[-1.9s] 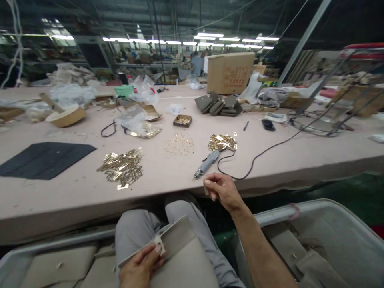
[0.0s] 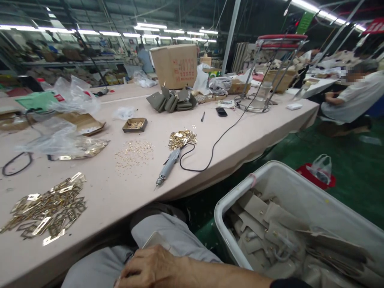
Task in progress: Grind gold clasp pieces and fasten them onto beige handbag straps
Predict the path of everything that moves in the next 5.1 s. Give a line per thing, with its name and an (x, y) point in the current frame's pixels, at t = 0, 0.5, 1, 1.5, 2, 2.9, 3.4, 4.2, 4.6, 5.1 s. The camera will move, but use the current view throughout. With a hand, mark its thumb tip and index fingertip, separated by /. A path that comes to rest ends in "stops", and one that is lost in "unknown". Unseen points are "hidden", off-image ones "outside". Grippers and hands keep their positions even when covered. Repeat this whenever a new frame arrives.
beige handbag: (157, 242) (162, 264) outside outside outside outside outside outside outside outside
gold clasp piece: hidden hidden (128, 268) (125, 284) outside outside outside (130, 266) (130, 264) (128, 268)

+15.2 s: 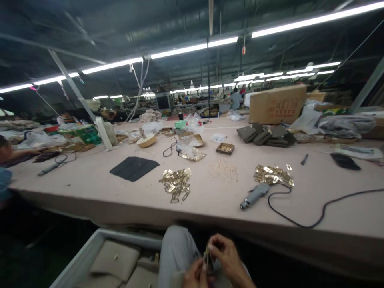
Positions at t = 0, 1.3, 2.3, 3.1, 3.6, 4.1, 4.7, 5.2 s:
gray corded electric screwdriver: (254, 196) (254, 196) (254, 196) (256, 190) (252, 188) (244, 179) (227, 180) (226, 180)
right hand: (209, 240)/(210, 243) (207, 250)/(205, 250) (208, 253)/(204, 254) (250, 193)/(257, 190) (250, 184)/(256, 184) (240, 170)/(243, 173) (226, 171)/(230, 175) (225, 171)/(229, 176)

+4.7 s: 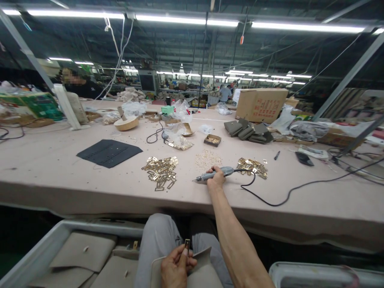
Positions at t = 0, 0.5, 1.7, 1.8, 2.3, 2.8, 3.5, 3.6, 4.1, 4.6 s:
beige handbag: (201, 278) (200, 276) outside outside outside outside outside outside outside outside
gray corded electric screwdriver: (215, 174) (214, 174) (218, 177) (221, 181) (215, 219) (212, 223) (204, 232) (203, 234) (230, 208) (230, 187)
right hand: (215, 165)/(218, 169) (214, 165)/(216, 170) (217, 168)/(220, 171) (218, 174)/(221, 176) (203, 212)/(208, 211) (199, 215)/(202, 216) (186, 232)/(190, 237) (185, 235)/(189, 240) (220, 204)/(223, 203) (228, 177)/(231, 178)

